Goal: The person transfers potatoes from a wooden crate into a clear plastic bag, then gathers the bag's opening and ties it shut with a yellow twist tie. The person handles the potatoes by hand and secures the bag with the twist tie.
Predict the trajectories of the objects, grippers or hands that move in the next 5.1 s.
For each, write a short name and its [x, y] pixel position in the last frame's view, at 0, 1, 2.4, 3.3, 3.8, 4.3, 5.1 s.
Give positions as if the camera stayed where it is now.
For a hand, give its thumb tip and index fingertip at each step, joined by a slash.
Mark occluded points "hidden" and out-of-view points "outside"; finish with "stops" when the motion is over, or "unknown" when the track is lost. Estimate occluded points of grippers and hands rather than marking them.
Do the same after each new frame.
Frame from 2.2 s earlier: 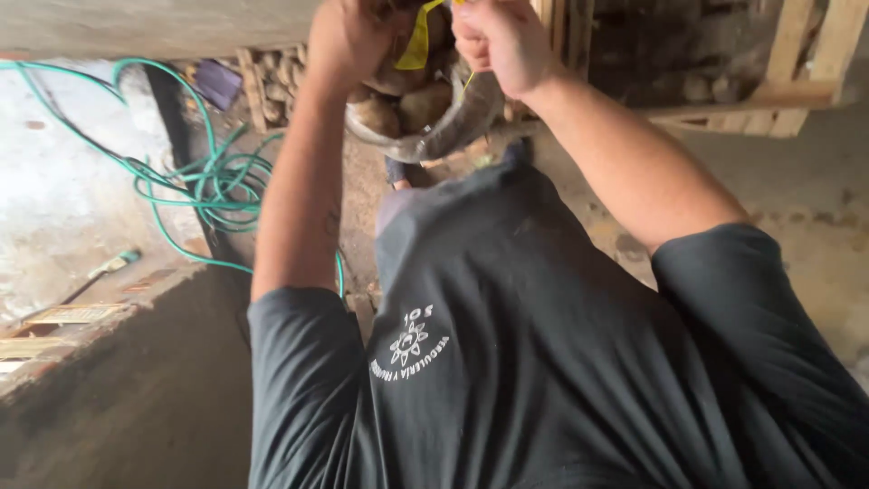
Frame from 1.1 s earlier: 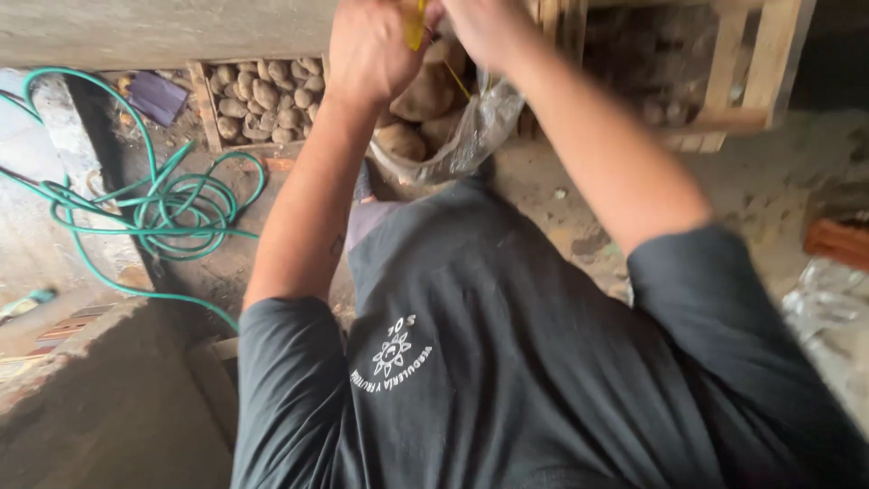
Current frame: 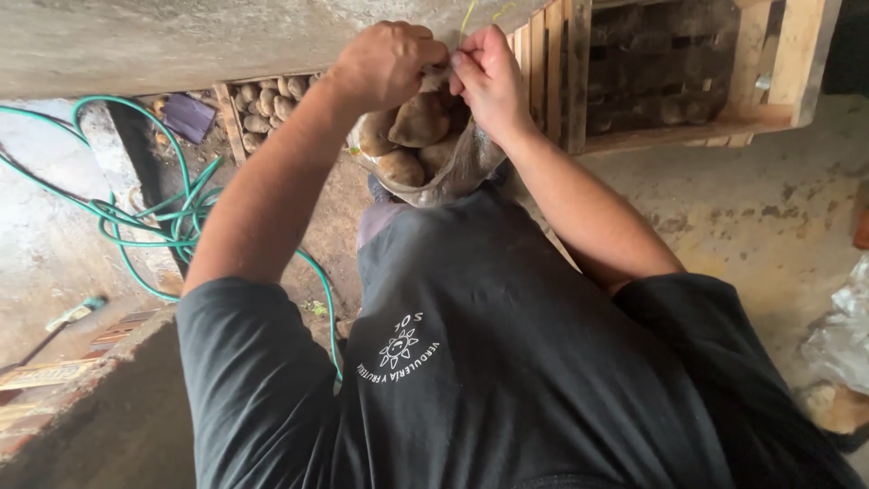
clear plastic bag of potatoes: [424, 136] [427, 135] [446, 142] [445, 129] [435, 123] [448, 124] [455, 138]
yellow plastic tie string: [466, 24] [453, 19] [434, 33] [448, 93] [510, 178] [506, 218] [503, 232]
left hand: [411, 70]/[430, 64] [398, 47]/[404, 67] [445, 59]/[429, 61] [434, 147]/[420, 163] [455, 207]/[440, 168] [464, 178]/[466, 165] [464, 213]/[474, 208]
right hand: [454, 56]/[461, 57] [447, 64]/[452, 63] [441, 59]/[435, 59] [454, 71]/[444, 60] [519, 170]/[509, 207] [555, 240]/[539, 284] [543, 233]/[578, 211]

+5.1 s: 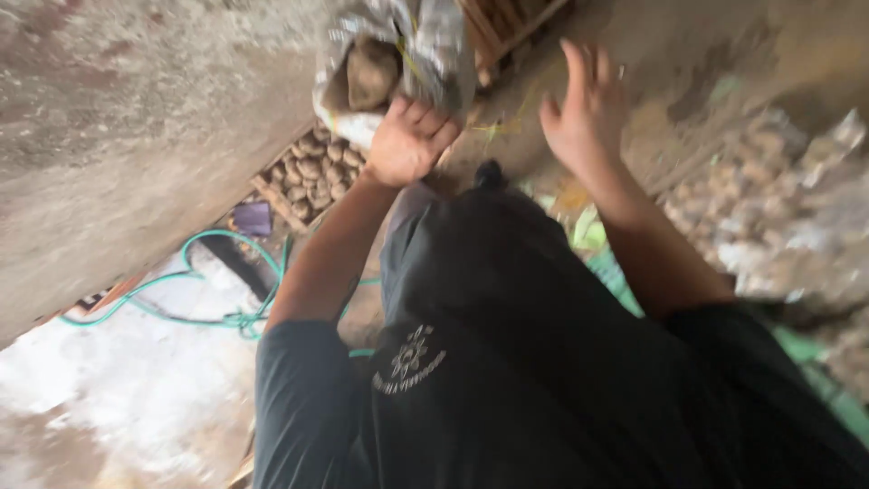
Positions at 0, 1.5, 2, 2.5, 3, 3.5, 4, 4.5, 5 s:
clear plastic bag of potatoes: [394, 68] [382, 60] [391, 58] [391, 57] [382, 42] [372, 50] [385, 60] [393, 74] [380, 69]
yellow plastic tie string: [496, 128] [408, 80] [418, 86] [414, 97] [444, 108] [436, 94] [420, 84] [419, 103] [415, 101]
left hand: [448, 133]/[453, 122] [394, 126]/[395, 121] [401, 131]/[410, 112] [397, 123]/[401, 110] [361, 114]/[372, 99] [399, 134]/[377, 115] [401, 135]/[381, 129] [399, 149]/[395, 137] [381, 127]/[401, 116]
right hand: [537, 103]/[552, 53] [421, 104]/[420, 105] [434, 119]/[430, 114] [423, 130]/[429, 125] [444, 122]/[456, 122] [469, 114]/[469, 124] [447, 91]/[448, 99] [440, 132]/[440, 139] [435, 154]/[438, 154]

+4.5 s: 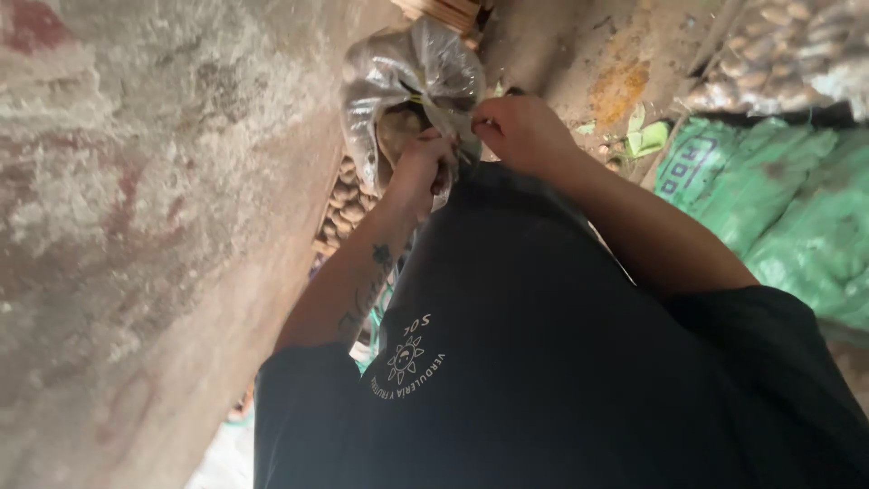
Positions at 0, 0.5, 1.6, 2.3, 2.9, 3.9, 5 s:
clear plastic bag of potatoes: [411, 98] [396, 99] [356, 87] [330, 95] [383, 128] [336, 125] [344, 138]
yellow plastic tie string: [441, 109] [435, 112] [449, 162] [377, 142] [378, 156] [367, 161] [263, 107]
left hand: [449, 162]/[440, 153] [421, 150]/[433, 130] [366, 147]/[357, 134] [330, 118]/[322, 111] [333, 154]/[303, 150] [305, 127]/[311, 131] [276, 139]/[280, 142]
right hand: [477, 125]/[479, 131] [482, 148]/[483, 146] [415, 85]/[394, 75] [375, 123]/[338, 113] [334, 136]/[329, 137] [347, 117]/[361, 106] [273, 93]/[302, 92]

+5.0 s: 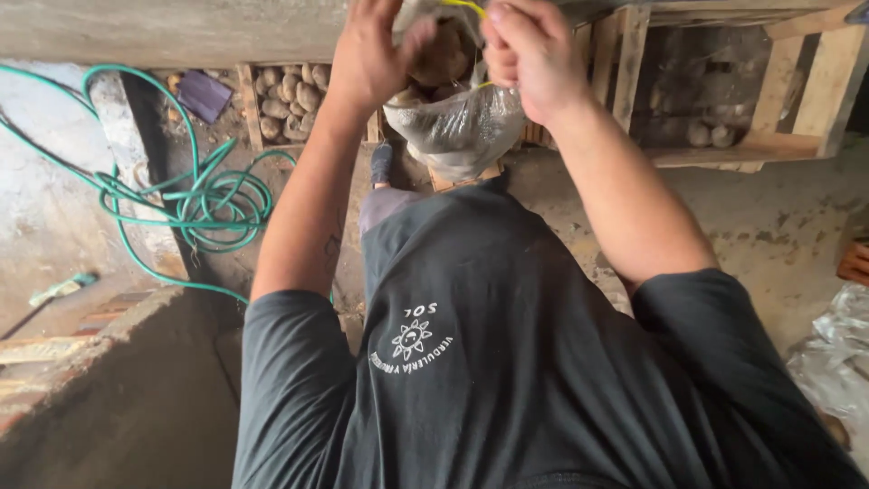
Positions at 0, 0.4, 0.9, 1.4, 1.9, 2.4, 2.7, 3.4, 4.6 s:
clear plastic bag of potatoes: [452, 95] [482, 105] [494, 163] [485, 174] [480, 162] [495, 164] [486, 162] [500, 157] [512, 112]
yellow plastic tie string: [472, 8] [511, 84] [499, 133] [452, 101] [511, 118] [441, 96] [486, 151] [495, 143] [518, 155]
left hand: [427, 22]/[415, 21] [443, 100]/[437, 102] [483, 155]/[472, 159] [463, 124]/[446, 151] [465, 139]/[459, 143] [462, 142]/[452, 151] [454, 132]/[447, 128] [460, 129]/[460, 130] [505, 293]/[507, 277]
right hand: [491, 17]/[503, 49] [542, 95]/[557, 120] [470, 48]/[496, 62] unknown

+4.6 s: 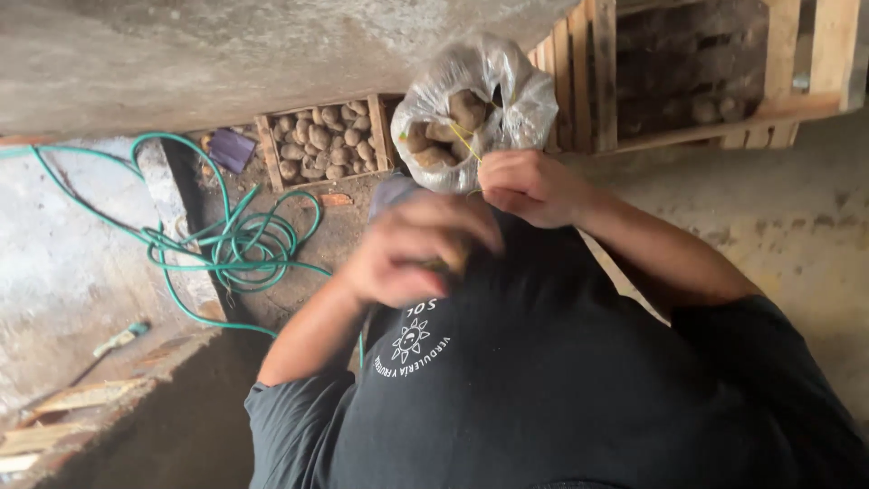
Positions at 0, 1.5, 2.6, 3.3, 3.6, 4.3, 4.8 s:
clear plastic bag of potatoes: [472, 115] [498, 75] [463, 140] [483, 137] [484, 137] [479, 125] [475, 106]
yellow plastic tie string: [470, 149] [513, 119] hidden hidden hidden hidden hidden
left hand: [443, 273]/[461, 264] [510, 148]/[499, 122] [423, 192]/[423, 186] [426, 200]/[446, 192] [424, 203]/[458, 190] [435, 176]/[441, 177] [430, 153]/[428, 150]
right hand: [486, 197]/[477, 202] [532, 121]/[531, 131] [492, 155]/[494, 187] [481, 199]/[477, 199] [459, 211]/[460, 213] [447, 200]/[459, 203] [460, 190]/[483, 190]

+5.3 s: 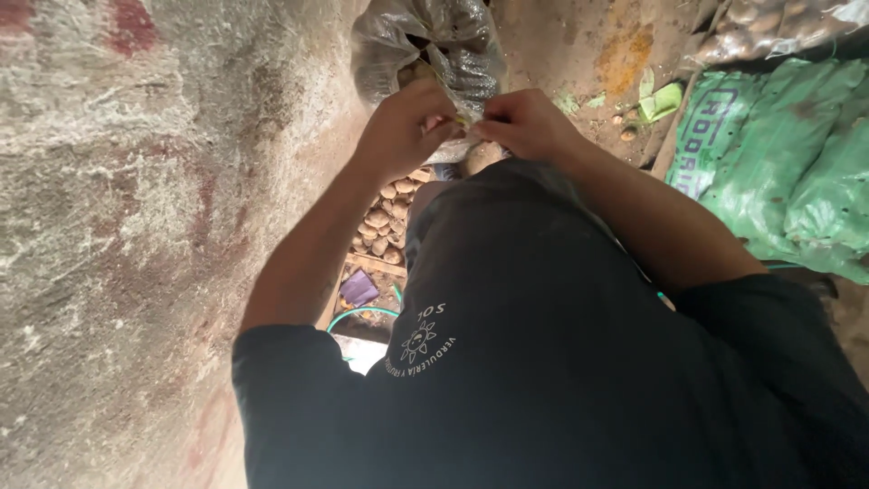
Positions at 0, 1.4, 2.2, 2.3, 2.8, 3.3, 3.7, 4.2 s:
clear plastic bag of potatoes: [428, 61] [460, 94] [445, 92] [446, 94] [446, 89] [442, 84] [442, 82] [431, 92]
yellow plastic tie string: [459, 121] [398, 135] [382, 146] [387, 145] [388, 146] [389, 136] [429, 163] [376, 105]
left hand: [457, 124]/[449, 124] [437, 156]/[431, 145] [423, 155]/[418, 157] [424, 163]/[412, 162] [414, 149]/[413, 155] [429, 149]/[433, 152] [471, 234]/[489, 237] [478, 162]/[426, 148]
right hand: [474, 127]/[493, 142] [398, 112]/[394, 119] [425, 137]/[430, 136] [424, 136]/[425, 136] [412, 127]/[415, 132] [411, 135]/[410, 138] [400, 130]/[400, 133] [428, 89]/[464, 103]

